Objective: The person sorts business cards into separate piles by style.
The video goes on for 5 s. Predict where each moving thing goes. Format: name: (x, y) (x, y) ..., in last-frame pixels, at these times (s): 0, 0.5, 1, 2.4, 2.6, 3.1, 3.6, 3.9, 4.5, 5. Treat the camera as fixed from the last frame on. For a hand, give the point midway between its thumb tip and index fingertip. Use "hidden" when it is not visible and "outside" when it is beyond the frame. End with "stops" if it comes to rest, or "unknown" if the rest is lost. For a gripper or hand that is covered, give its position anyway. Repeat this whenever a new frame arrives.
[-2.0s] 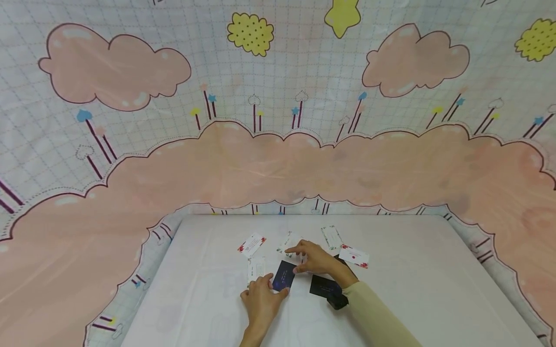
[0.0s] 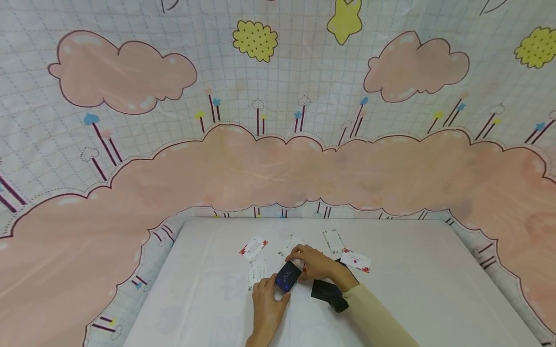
left hand: (277, 285) (276, 281) (274, 275) (268, 274) (268, 277) (269, 283) (268, 275) (271, 271) (290, 272) (306, 275)
right hand: (286, 270) (288, 268) (293, 266) (292, 272) (292, 275) (293, 282) (292, 277) (298, 269) (320, 272) (333, 280)

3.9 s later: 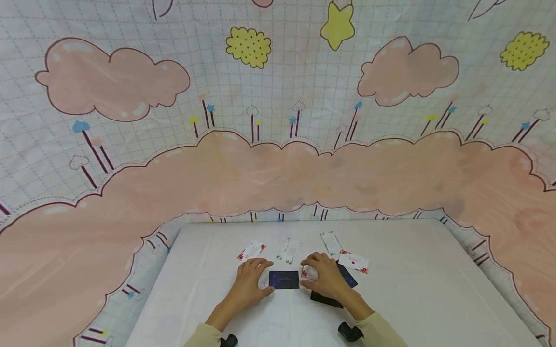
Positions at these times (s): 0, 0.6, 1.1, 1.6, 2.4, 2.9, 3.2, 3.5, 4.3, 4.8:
left hand: (268, 276) (287, 276) (304, 280) (313, 290) (313, 293) (313, 296) (313, 296) (313, 298) (310, 298) (305, 287)
right hand: (295, 273) (317, 276) (330, 284) (337, 296) (333, 301) (332, 301) (332, 303) (332, 304) (329, 303) (327, 292)

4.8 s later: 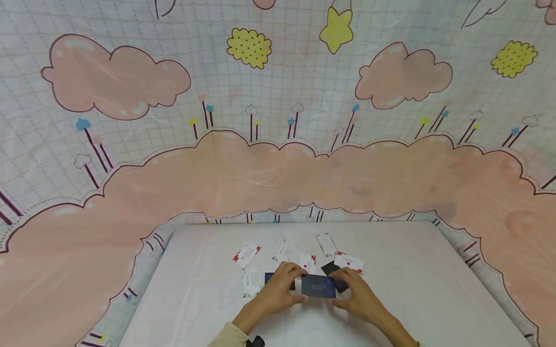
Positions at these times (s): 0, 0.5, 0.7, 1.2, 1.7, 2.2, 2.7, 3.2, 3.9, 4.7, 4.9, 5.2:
dark navy business card: (318, 286) (309, 275) (304, 274) (291, 274) (286, 274) (283, 276) stops
left hand: (301, 285) (292, 277) (287, 276) (273, 275) (267, 275) (264, 279) (265, 280) (264, 281) (265, 279) (276, 269) (280, 267) (288, 264)
right hand: (323, 289) (315, 277) (310, 275) (297, 274) (290, 275) (287, 277) (287, 279) (287, 279) (291, 276) (310, 265) (319, 262) (330, 263)

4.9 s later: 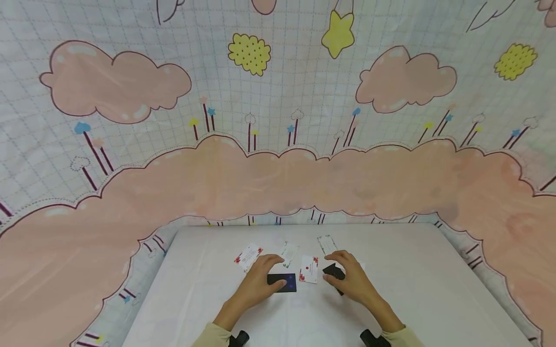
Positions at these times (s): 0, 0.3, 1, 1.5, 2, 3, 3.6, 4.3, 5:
dark navy business card: (335, 275) (335, 275) (335, 275) (335, 275) (336, 284) (337, 287) (336, 287) (334, 283) (328, 277)
left hand: (279, 271) (287, 269) (311, 268) (319, 270) (320, 276) (323, 280) (324, 280) (322, 276) (314, 270)
right hand: (318, 268) (329, 269) (339, 279) (340, 285) (338, 289) (337, 290) (336, 290) (339, 283) (334, 276)

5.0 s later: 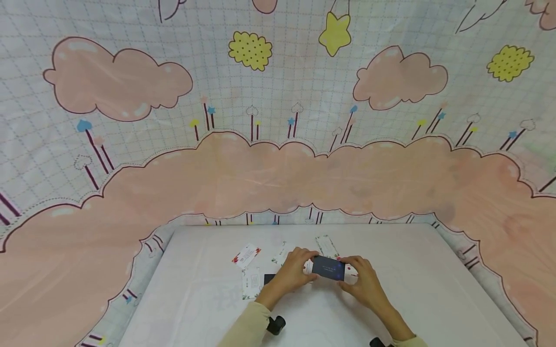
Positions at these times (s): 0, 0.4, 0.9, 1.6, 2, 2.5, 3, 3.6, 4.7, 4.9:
dark navy business card: (328, 268) (320, 266) (309, 267) (293, 270) (284, 275) (281, 277) (279, 278) stops
left hand: (313, 265) (303, 264) (293, 266) (276, 270) (268, 275) (265, 278) (264, 278) (265, 279) (263, 281) (258, 282)
right hand: (333, 271) (325, 270) (315, 269) (299, 271) (290, 276) (285, 277) (284, 278) (284, 279) (289, 275) (290, 273)

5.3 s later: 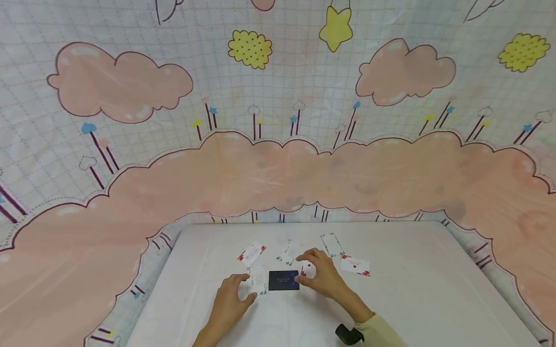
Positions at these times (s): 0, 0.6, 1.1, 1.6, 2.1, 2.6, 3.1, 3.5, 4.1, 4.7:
white business card with green leaves: (258, 281) (258, 281) (258, 281) (256, 276) (255, 276) (254, 274) (251, 270) (256, 269) (272, 274) (289, 269)
left hand: (247, 285) (242, 282) (242, 284) (243, 283) (244, 285) (242, 279) (245, 278) (246, 278) (259, 280) (273, 273)
right hand: (289, 269) (270, 264) (258, 265) (256, 268) (256, 268) (256, 267) (254, 264) (262, 262) (274, 267) (293, 266)

